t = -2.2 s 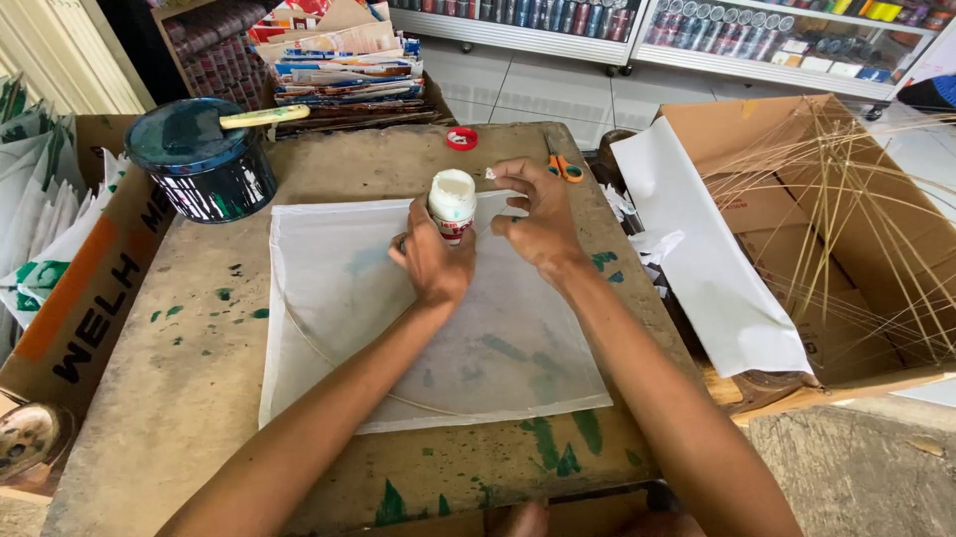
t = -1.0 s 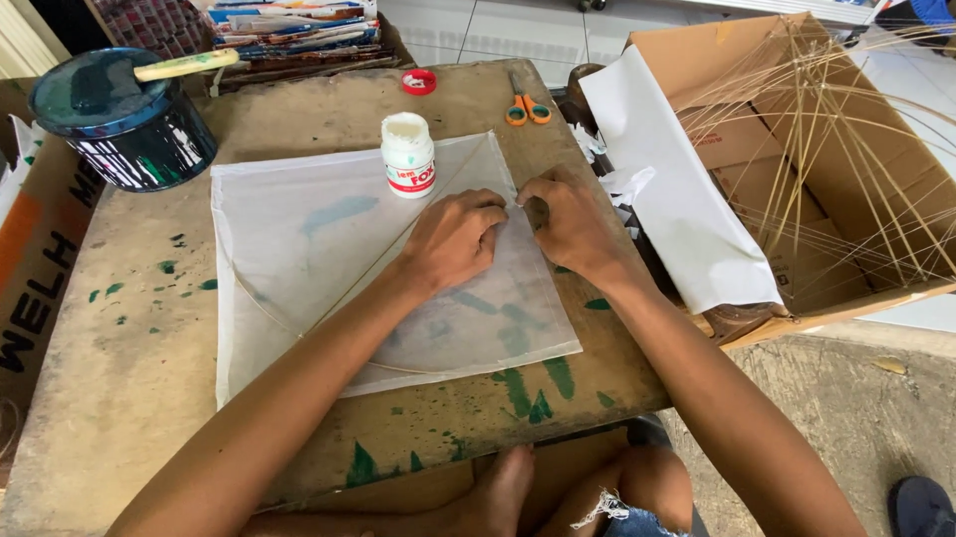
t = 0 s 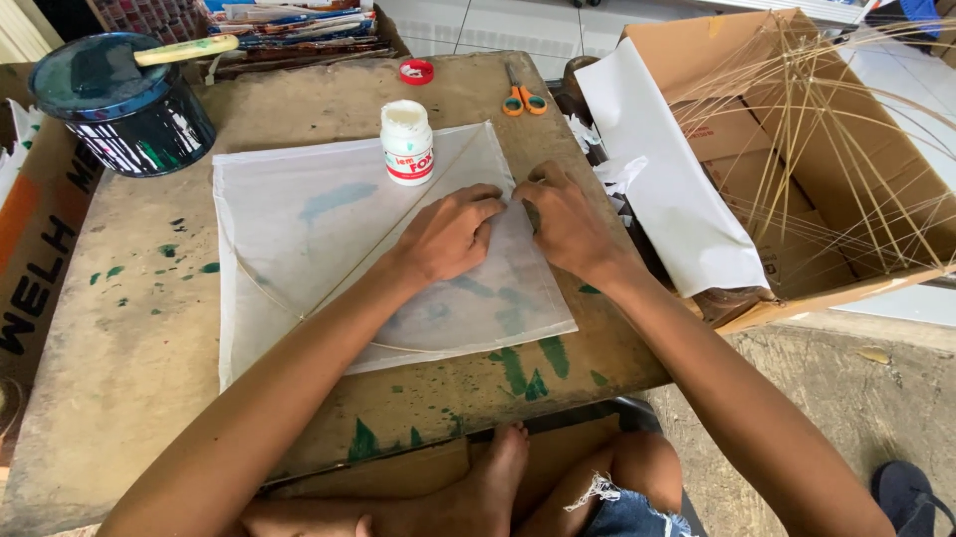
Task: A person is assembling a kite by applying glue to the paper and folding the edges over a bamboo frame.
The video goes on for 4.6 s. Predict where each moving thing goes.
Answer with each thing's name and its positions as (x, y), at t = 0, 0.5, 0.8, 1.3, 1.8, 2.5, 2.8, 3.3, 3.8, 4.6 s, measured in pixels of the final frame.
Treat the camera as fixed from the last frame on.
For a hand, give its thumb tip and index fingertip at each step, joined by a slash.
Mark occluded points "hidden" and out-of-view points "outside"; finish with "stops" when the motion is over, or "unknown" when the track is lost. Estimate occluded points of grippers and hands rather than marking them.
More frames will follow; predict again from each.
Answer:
left hand: (484, 215)/(507, 212) (483, 227)/(513, 219) (483, 233)/(516, 223) (492, 239)/(517, 227) (495, 237)/(504, 206) (522, 224)/(496, 179) (525, 270)/(510, 214) (436, 189)/(407, 171) (412, 165)/(397, 145) (414, 160)/(401, 123)
right hand: (553, 222)/(516, 203) (557, 234)/(520, 212) (560, 240)/(524, 215) (557, 244)/(528, 224) (568, 231)/(548, 211) (572, 236)/(554, 202) (575, 233)/(555, 197) (496, 161)/(488, 125) (401, 166)/(411, 115) (397, 163)/(416, 155)

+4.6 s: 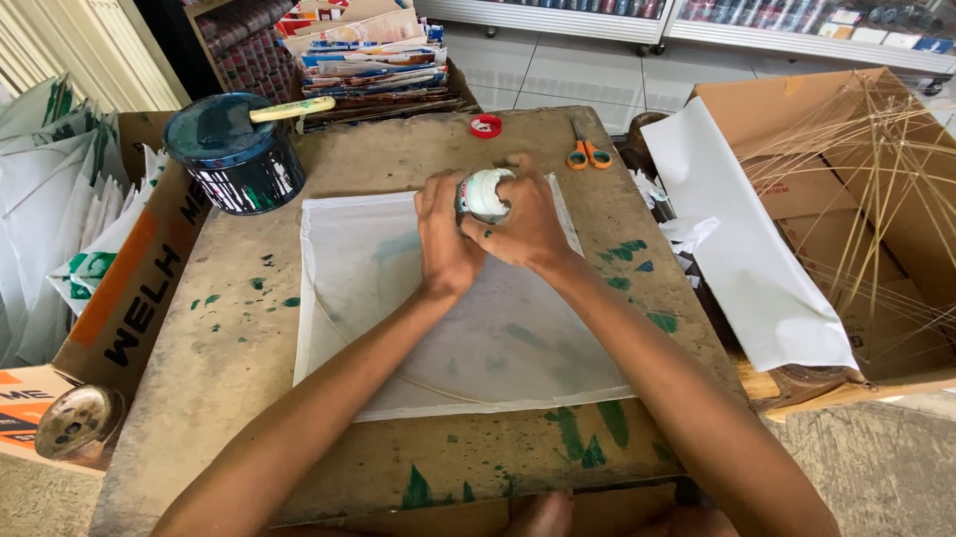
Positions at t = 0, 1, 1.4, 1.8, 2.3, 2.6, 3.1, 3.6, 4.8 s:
left hand: (481, 213)/(473, 179) (482, 222)/(417, 184) (578, 320)/(589, 270) (587, 333)/(577, 283) (590, 342)/(579, 285) stops
right hand: (465, 215)/(484, 208) (615, 262)/(596, 229) (632, 322)/(595, 281) (632, 307)/(592, 273) (630, 306)/(588, 282) (624, 309)/(587, 287) (626, 311)/(589, 299) (634, 315)/(604, 293) (628, 327)/(601, 313)

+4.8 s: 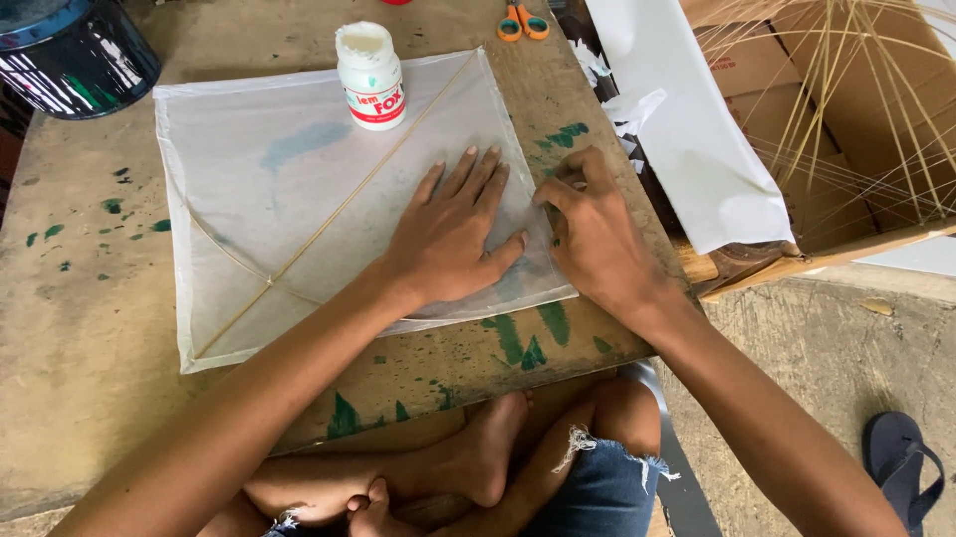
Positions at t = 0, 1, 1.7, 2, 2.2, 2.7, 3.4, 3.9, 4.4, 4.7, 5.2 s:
white glue jar with red label: (372, 78) (372, 78) (361, 67) (358, 72) (353, 73) (347, 69) (345, 68) (344, 76) (346, 84) stops
left hand: (526, 238)/(504, 173) (526, 240)/(505, 172) (391, 111)/(346, 72) (382, 113)/(354, 86) (372, 113)/(339, 66) (380, 104)/(332, 51) (374, 101)/(330, 58) (373, 107)/(332, 75) (448, 177)/(450, 142) (541, 279)/(528, 196) (544, 281)/(522, 204)
right hand: (565, 218)/(535, 205) (578, 212)/(553, 202) (357, 105)/(362, 32) (355, 113)/(357, 55) (349, 116)/(360, 70) (343, 109)/(365, 90) (333, 114)/(342, 58) (469, 113)/(449, 55) (592, 243)/(562, 217) (581, 227)/(548, 204) (574, 221)/(544, 206)

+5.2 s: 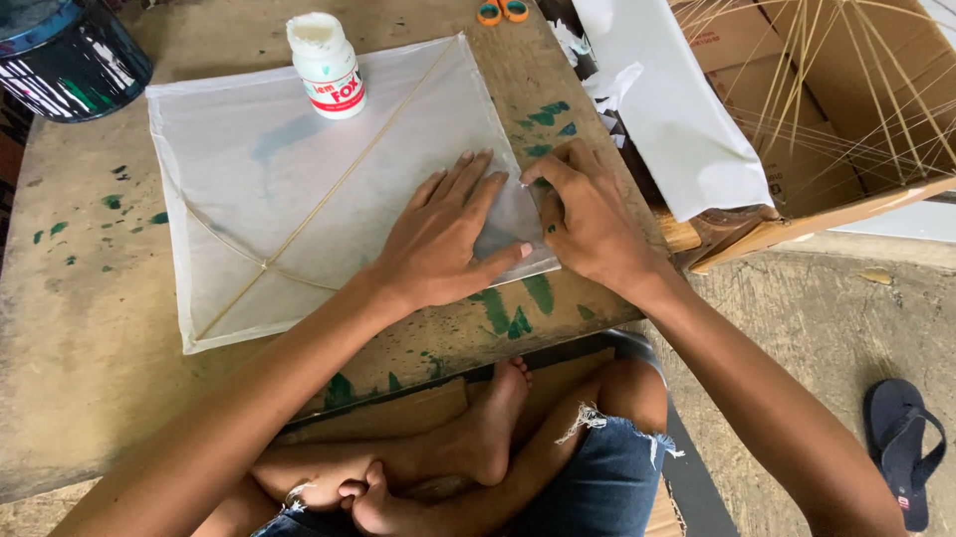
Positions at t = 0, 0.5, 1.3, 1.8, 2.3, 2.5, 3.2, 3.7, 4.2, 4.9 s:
left hand: (526, 250)/(503, 178) (528, 250)/(499, 178) (532, 250)/(503, 182) (537, 252)/(503, 181) (541, 252)/(500, 179) (542, 253)/(499, 180) (534, 256)/(502, 182) (532, 257)/(499, 183) (379, 116)/(287, 67) (342, 96)/(286, 43)
right hand: (553, 191)/(524, 179) (547, 203)/(518, 190) (553, 221)/(519, 199) (561, 233)/(524, 218) (564, 241)/(535, 238) (566, 243)/(537, 240) (571, 220)/(519, 185) (576, 213)/(524, 176) (415, 115)/(408, 54) (310, 95)/(309, 45)

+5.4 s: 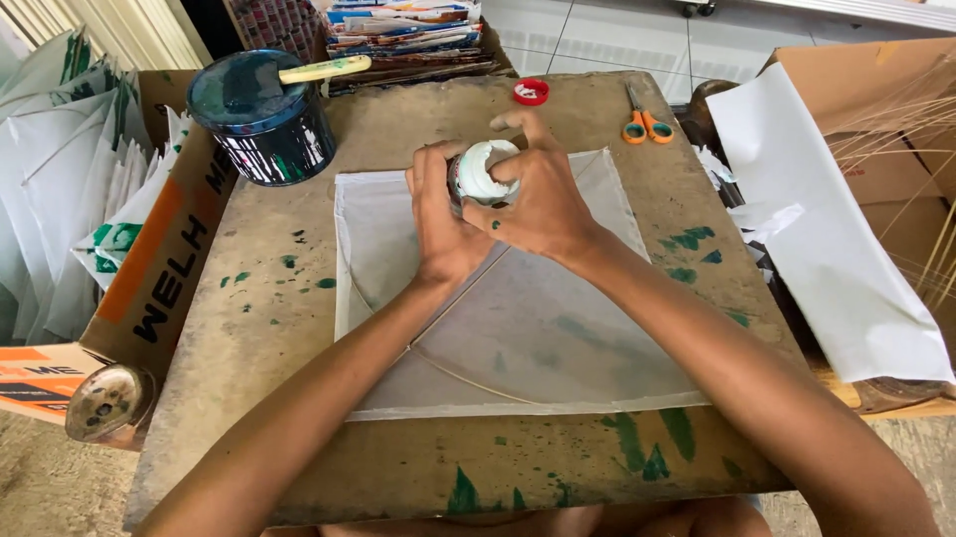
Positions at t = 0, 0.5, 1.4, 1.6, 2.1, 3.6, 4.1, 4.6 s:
left hand: (516, 199)/(471, 153) (516, 199)/(470, 152) (496, 206)/(464, 167) (500, 204)/(455, 159) (652, 380)/(660, 340) (652, 392)/(675, 364) stops
right hand: (472, 203)/(491, 197) (472, 204)/(496, 204) (555, 218)/(543, 156) (607, 256)/(598, 201) (743, 375)/(708, 350) (730, 402)/(692, 386) (732, 408)/(690, 399) (759, 407)/(723, 398)

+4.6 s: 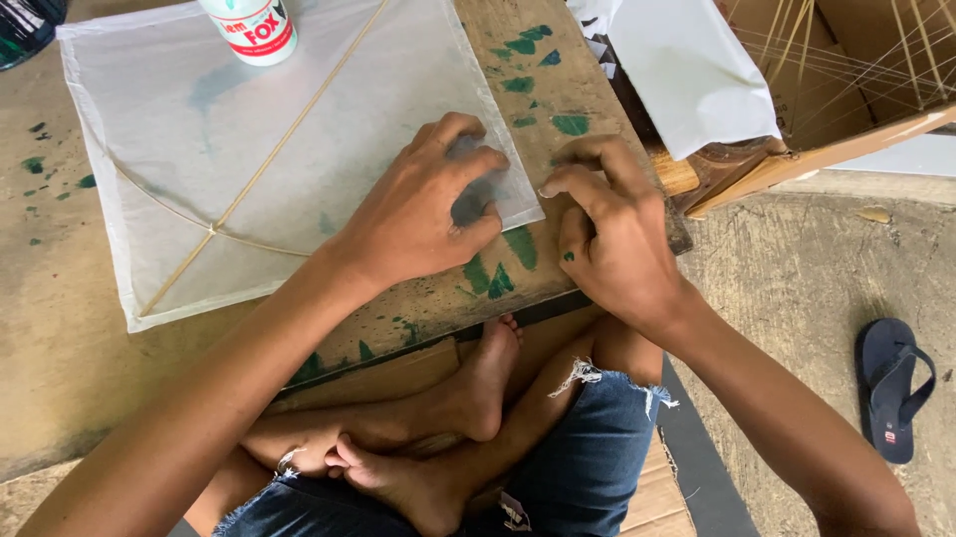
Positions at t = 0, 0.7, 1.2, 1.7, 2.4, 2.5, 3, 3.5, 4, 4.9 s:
white glue jar with red label: (251, 21) (251, 21) (251, 21) (251, 21) (251, 21) (251, 21) (251, 21) (251, 21) (251, 7) outside
left hand: (485, 211)/(505, 173) (491, 212)/(502, 174) (489, 214)/(503, 175) (491, 212)/(504, 172) (490, 215)/(502, 174) (489, 213)/(503, 174) (487, 215)/(502, 172) (331, 87)/(302, 56) (273, 46)/outside outside
right hand: (583, 197)/(547, 196) (573, 198)/(540, 217) (581, 198)/(542, 211) (580, 197)/(540, 221) (574, 204)/(543, 226) (579, 203)/(547, 223) (585, 197)/(550, 200) (454, 93)/(426, 31) (278, 53)/outside outside

